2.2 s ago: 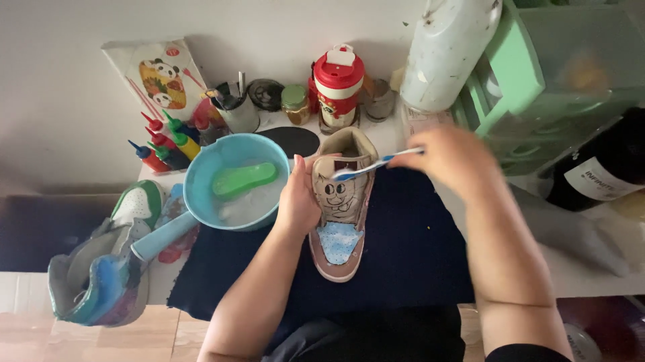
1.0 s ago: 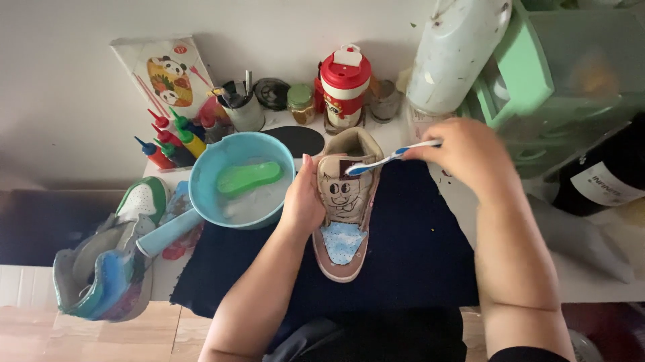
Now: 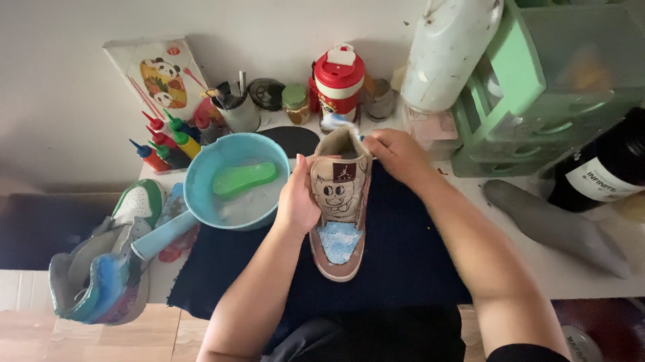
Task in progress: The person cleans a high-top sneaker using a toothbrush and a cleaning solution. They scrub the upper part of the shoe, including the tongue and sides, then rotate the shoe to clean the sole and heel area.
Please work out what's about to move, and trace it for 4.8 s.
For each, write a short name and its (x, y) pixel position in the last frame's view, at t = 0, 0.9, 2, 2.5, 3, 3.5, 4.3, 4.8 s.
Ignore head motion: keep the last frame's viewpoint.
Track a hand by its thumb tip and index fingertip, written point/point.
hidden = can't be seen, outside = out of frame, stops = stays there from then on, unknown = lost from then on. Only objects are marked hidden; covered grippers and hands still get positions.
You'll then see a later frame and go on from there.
blue and white toothbrush: (354, 132) (372, 123) (391, 147) (380, 210) (392, 189) (376, 198) (369, 206) (389, 190)
left hand: (301, 155)/(334, 154) (303, 152)/(342, 155) (323, 192)/(328, 166) (322, 189)/(326, 165) (325, 177)/(329, 165) stops
right hand: (364, 137)/(372, 152) (377, 134)/(370, 148) (401, 134)/(398, 131) (398, 202)/(408, 197) (411, 187)/(422, 180) (393, 196)/(403, 190) (381, 206)/(394, 200) (401, 189)/(413, 182)

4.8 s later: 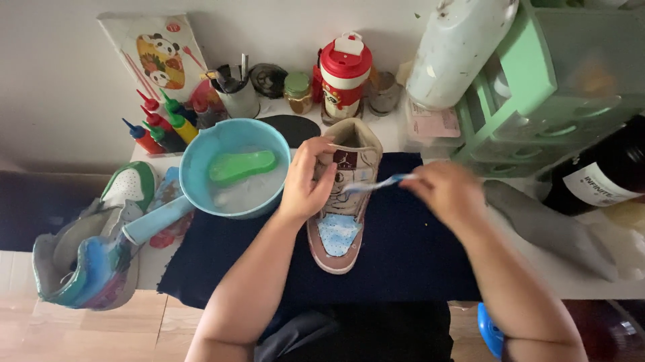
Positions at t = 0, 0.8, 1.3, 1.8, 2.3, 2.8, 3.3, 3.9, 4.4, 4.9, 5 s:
blue and white toothbrush: (388, 182) (411, 166) (394, 178) (367, 202) (376, 190) (396, 173) (382, 178) (371, 190) (389, 176) (372, 197) (367, 201)
left hand: (332, 163)/(332, 150) (334, 164)/(337, 154) (323, 163)/(338, 152) (322, 160)/(339, 146) stops
right hand: (401, 182)/(413, 175) (427, 170)/(438, 165) (408, 182)/(419, 172) (381, 200)/(392, 193) (390, 190)/(400, 182) (409, 174)/(418, 169) (399, 183)/(406, 179) (389, 193)/(395, 188) (405, 179)/(413, 175) (391, 196)/(397, 189) (384, 199)/(391, 194)

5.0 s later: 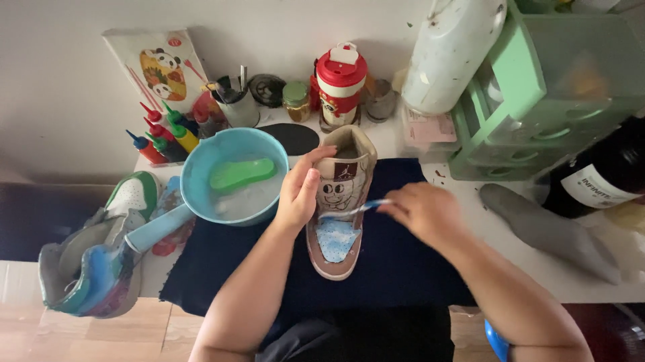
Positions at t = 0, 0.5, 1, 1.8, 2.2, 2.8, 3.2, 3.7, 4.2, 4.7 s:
blue and white toothbrush: (365, 207) (391, 181) (376, 188) (370, 188) (382, 177) (377, 178) (382, 171) (375, 178) (371, 190) (377, 186)
left hand: (312, 166)/(334, 151) (312, 166)/(333, 151) (316, 170)/(335, 150) (318, 193)/(344, 151) (326, 199)/(353, 155) (311, 177)/(344, 141) (308, 168)/(346, 143) stops
right hand: (382, 206)/(389, 200) (407, 184)/(413, 179) (393, 188)/(395, 185) (384, 190)/(390, 184) (399, 178)/(404, 175) (394, 182)/(397, 177) (399, 181)/(405, 177) (395, 183)/(398, 174) (390, 189)/(397, 190) (399, 189)/(400, 186)

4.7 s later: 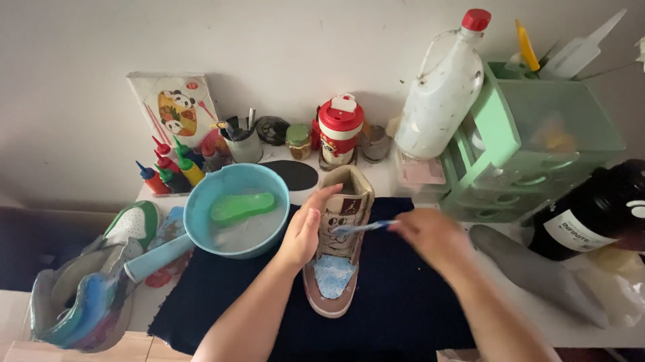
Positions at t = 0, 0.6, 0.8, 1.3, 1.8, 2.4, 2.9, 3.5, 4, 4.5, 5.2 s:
blue and white toothbrush: (373, 226) (370, 233) (383, 220) (387, 215) (367, 232) (386, 216) (367, 230) (386, 214) (364, 237) (380, 226) (366, 245)
left hand: (313, 203)/(341, 185) (315, 203)/(340, 186) (317, 204)/(341, 185) (319, 205)/(341, 185) (326, 218)/(350, 189) (327, 225)/(349, 191) (324, 223)/(347, 191) (328, 222)/(347, 189) (322, 214)/(347, 189) (312, 208)/(341, 190) (316, 210)/(342, 190)
right hand: (394, 229)/(394, 227) (388, 231)/(390, 230) (401, 224)/(407, 216) (404, 222)/(408, 213) (381, 235)/(384, 227) (402, 224)/(406, 218) (384, 232)/(390, 228) (404, 222)/(405, 219) (376, 239)/(380, 233) (399, 230)/(403, 224) (384, 242)/(388, 237)

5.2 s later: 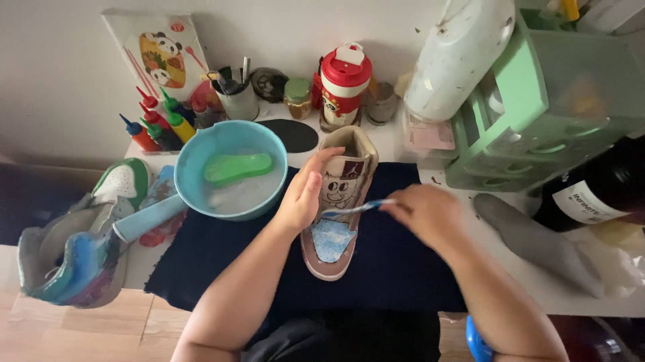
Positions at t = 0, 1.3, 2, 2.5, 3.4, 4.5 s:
painted pink, blue and brown high-top sneaker: (339, 204) (342, 203) (341, 201) (352, 171) (348, 162) (347, 185)
blue and white toothbrush: (367, 206) (376, 212) (373, 227) (372, 217) (377, 196) (378, 196)
left hand: (316, 168)/(344, 147) (336, 171)/(344, 147) (331, 160)/(328, 144) (350, 134)/(350, 112) (332, 226)/(300, 172) (316, 235)/(291, 203)
right hand: (386, 204)/(390, 199) (380, 209)/(378, 209) (377, 218)/(376, 212) (379, 210)/(379, 205) (387, 191)/(388, 193) (387, 194)/(384, 192)

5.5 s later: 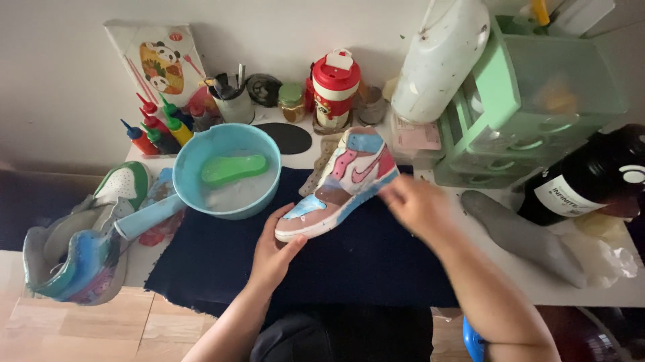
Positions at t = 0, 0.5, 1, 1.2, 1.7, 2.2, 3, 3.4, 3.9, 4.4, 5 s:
painted pink, blue and brown high-top sneaker: (340, 187) (337, 184) (341, 188) (340, 185) (340, 185) (338, 186) (325, 178) (331, 184) stops
blue and white toothbrush: (365, 192) (355, 192) (390, 157) (359, 184) (368, 177) (385, 165) (363, 185) (371, 175) (385, 165) (374, 180) (383, 159)
left hand: (307, 234)/(290, 204) (307, 231)/(290, 203) (316, 241)/(295, 208) (310, 234)/(292, 207) (315, 238)/(293, 209) (310, 235)/(291, 208) (302, 227)/(284, 199) (300, 237)/(287, 210) (311, 245)/(295, 215) stops
right hand: (388, 194)/(395, 191) (370, 196)/(379, 196) (406, 169)/(417, 170) (374, 190)/(382, 192) (382, 187)/(390, 187) (401, 175)/(408, 176) (379, 191)/(385, 186) (386, 186)/(393, 186) (399, 176)/(406, 176) (388, 190)/(393, 191) (399, 174)/(407, 177)

